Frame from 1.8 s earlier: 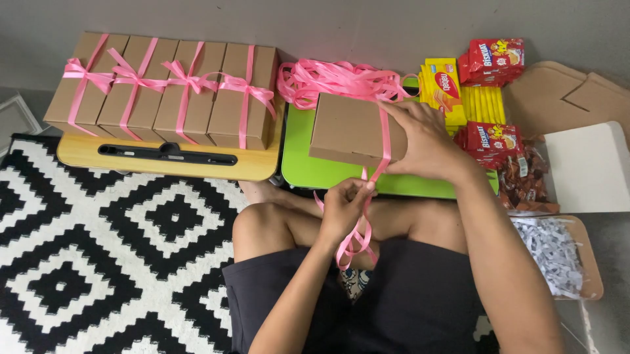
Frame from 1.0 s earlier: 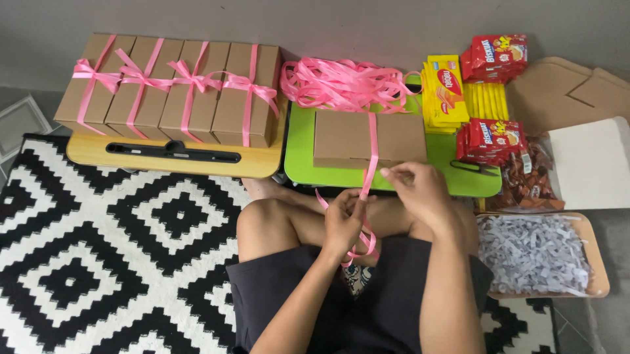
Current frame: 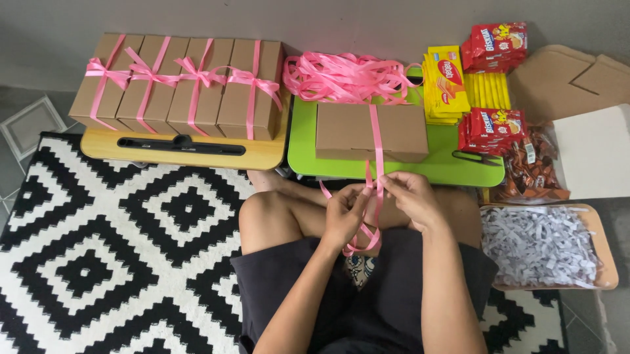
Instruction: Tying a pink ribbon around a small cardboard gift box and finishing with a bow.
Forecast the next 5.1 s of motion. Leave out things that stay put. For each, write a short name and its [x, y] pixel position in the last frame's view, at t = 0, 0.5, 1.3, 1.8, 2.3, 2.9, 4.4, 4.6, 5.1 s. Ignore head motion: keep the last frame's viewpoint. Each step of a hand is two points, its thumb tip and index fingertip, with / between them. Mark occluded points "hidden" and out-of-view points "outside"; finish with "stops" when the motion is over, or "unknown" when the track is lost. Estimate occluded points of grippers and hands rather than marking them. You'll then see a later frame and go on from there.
length of pink satin ribbon: [377, 187] [374, 187] [371, 176] [372, 174] [371, 167] [366, 169] stops
left hand: [371, 188]/[376, 185] [369, 193]/[371, 187] [373, 174]/[373, 174] [370, 179]/[367, 159] [366, 185]/[369, 181] [365, 163]/[375, 174] stops
right hand: [377, 176]/[373, 180] [377, 184]/[371, 183] [367, 189]/[369, 182] [379, 183]/[383, 169] [346, 188]/[347, 175] [302, 207]/[293, 174] [375, 175]/[355, 161] [375, 172]/[354, 163] [371, 169]/[363, 166]

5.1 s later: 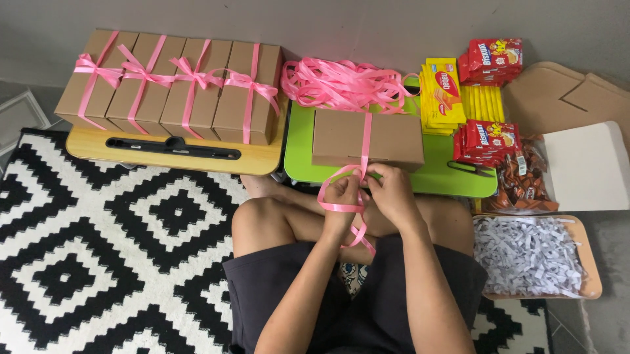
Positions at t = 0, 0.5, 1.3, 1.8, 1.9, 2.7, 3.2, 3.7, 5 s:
left hand: [360, 175]/[369, 187] [353, 171]/[361, 186] [352, 173]/[361, 184] [354, 173]/[361, 187] [354, 173]/[358, 190] [356, 179]/[357, 182] [355, 180]/[350, 183] [353, 178]/[347, 185] [349, 171]/[353, 108]
right hand: [368, 178]/[360, 175] [363, 185]/[360, 185] [378, 202]/[379, 203] [441, 222]/[450, 238] [458, 226]/[475, 242] [375, 179]/[373, 175] [392, 179]/[387, 174] [368, 175]/[368, 173] [360, 173]/[367, 177]

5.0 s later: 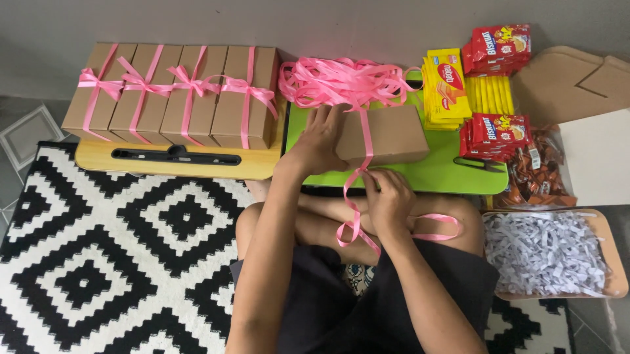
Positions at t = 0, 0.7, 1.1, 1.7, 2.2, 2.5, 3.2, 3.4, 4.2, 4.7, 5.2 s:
brown cardboard gift box: [372, 138] [380, 140] [380, 140] [377, 145] [381, 145] [382, 145] [381, 145] [380, 146] [365, 147] [355, 143] [354, 148]
length of pink satin ribbon: [362, 168] [372, 170] [377, 171] [385, 174] [388, 172] [386, 170] [386, 168] [382, 167] [362, 168] [358, 160] [353, 162]
left hand: [347, 170]/[350, 106] [351, 178]/[351, 115] [343, 160]/[328, 102] [369, 184]/[366, 178] [335, 173]/[332, 174] [325, 167]/[319, 163] [307, 150]/[307, 146] [307, 150]/[306, 136] [327, 149]/[300, 128] [313, 153]/[277, 135] [305, 155]/[271, 138]
right hand: [360, 172]/[366, 176] [373, 171]/[403, 148] [380, 169]/[400, 152] [372, 171]/[403, 150] [379, 176]/[407, 152] [377, 177]/[408, 154] [376, 177]/[407, 158] [373, 176]/[401, 158] [358, 177]/[381, 159] [371, 177]/[382, 180] [375, 188]/[387, 172]

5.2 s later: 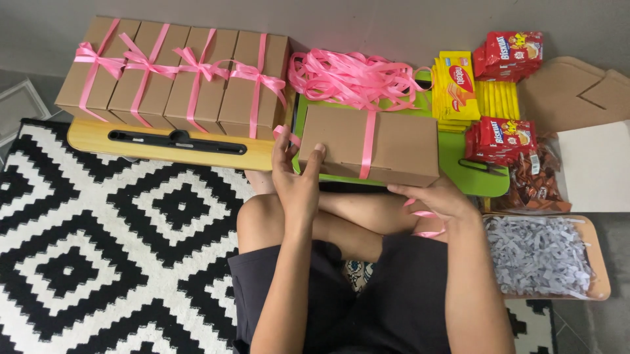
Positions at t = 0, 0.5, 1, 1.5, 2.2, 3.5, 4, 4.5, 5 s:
brown cardboard gift box: [369, 145] [372, 147] [365, 143] [369, 148] [368, 150] [390, 149] stops
length of pink satin ribbon: [367, 159] [367, 162] [362, 158] [368, 160] [366, 162] [379, 157] [390, 130] [361, 124] [392, 131]
left hand: [321, 149]/[286, 129] [318, 149]/[281, 126] [314, 149]/[277, 129] [324, 151]/[294, 133] [323, 152]/[292, 135] [344, 151]/[333, 128] [384, 142]/[386, 123] [398, 132]/[399, 136] [397, 130]/[391, 119]
right hand: [386, 186]/[398, 171] [417, 174]/[413, 167] [452, 161]/[448, 165] [511, 150]/[506, 155] [539, 173]/[542, 183] [481, 121]/[470, 136] [406, 134]/[395, 127] [364, 133]/[358, 108] [405, 135]/[406, 129]

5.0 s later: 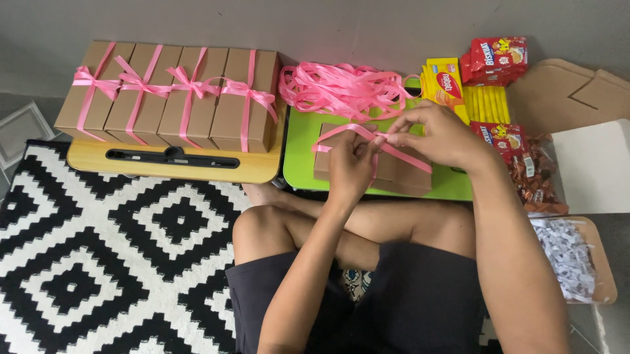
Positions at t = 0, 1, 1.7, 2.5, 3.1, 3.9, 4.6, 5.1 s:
length of pink satin ribbon: [378, 140] [379, 141] [378, 144] [372, 157] stops
left hand: [382, 138]/[377, 128] [381, 139]/[381, 131] [382, 147]/[380, 152] [377, 174]/[374, 182] [379, 184]/[376, 190] [394, 240]/[382, 224] [375, 144]/[347, 126] [380, 136]/[359, 105]
right hand: [390, 144]/[391, 138] [376, 149]/[374, 139] [378, 131]/[375, 121] [367, 115]/[367, 105] [366, 108]/[362, 99] [366, 112]/[362, 103] [370, 103]/[379, 98] [362, 186]/[366, 194]

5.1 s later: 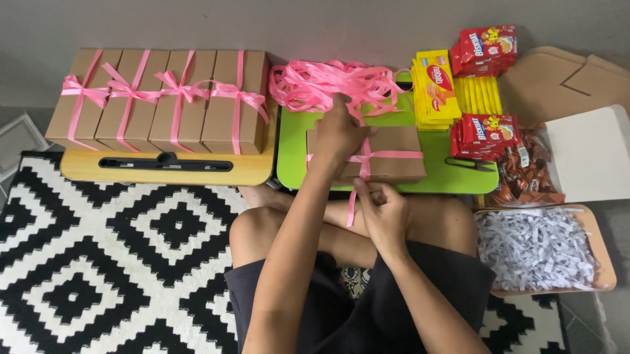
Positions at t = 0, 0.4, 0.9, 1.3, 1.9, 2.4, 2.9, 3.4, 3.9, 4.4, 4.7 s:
brown cardboard gift box: [366, 154] [366, 154] [368, 155] [366, 170] [362, 167] [356, 166] [359, 164] stops
length of pink satin ribbon: [365, 156] [365, 155] [369, 155] [369, 169] [362, 164] [357, 161] [358, 161] [361, 162] stops
left hand: [373, 131]/[351, 101] [369, 122]/[350, 96] [361, 117]/[354, 99] [347, 133]/[340, 122] [318, 156]/[317, 152] [314, 147]/[309, 148] [311, 154]/[307, 154] [313, 156]/[315, 147] [338, 157]/[330, 146] [356, 163]/[349, 160] [358, 160]/[352, 160]
right hand: [357, 182]/[362, 190] [358, 178]/[357, 186] [374, 182]/[370, 194] [390, 187]/[385, 197] [396, 159]/[396, 173] [378, 155]/[388, 163] [385, 152]/[395, 166] [388, 150]/[399, 165] [382, 163]/[384, 135] [372, 155]/[375, 153] [375, 157]/[372, 156]

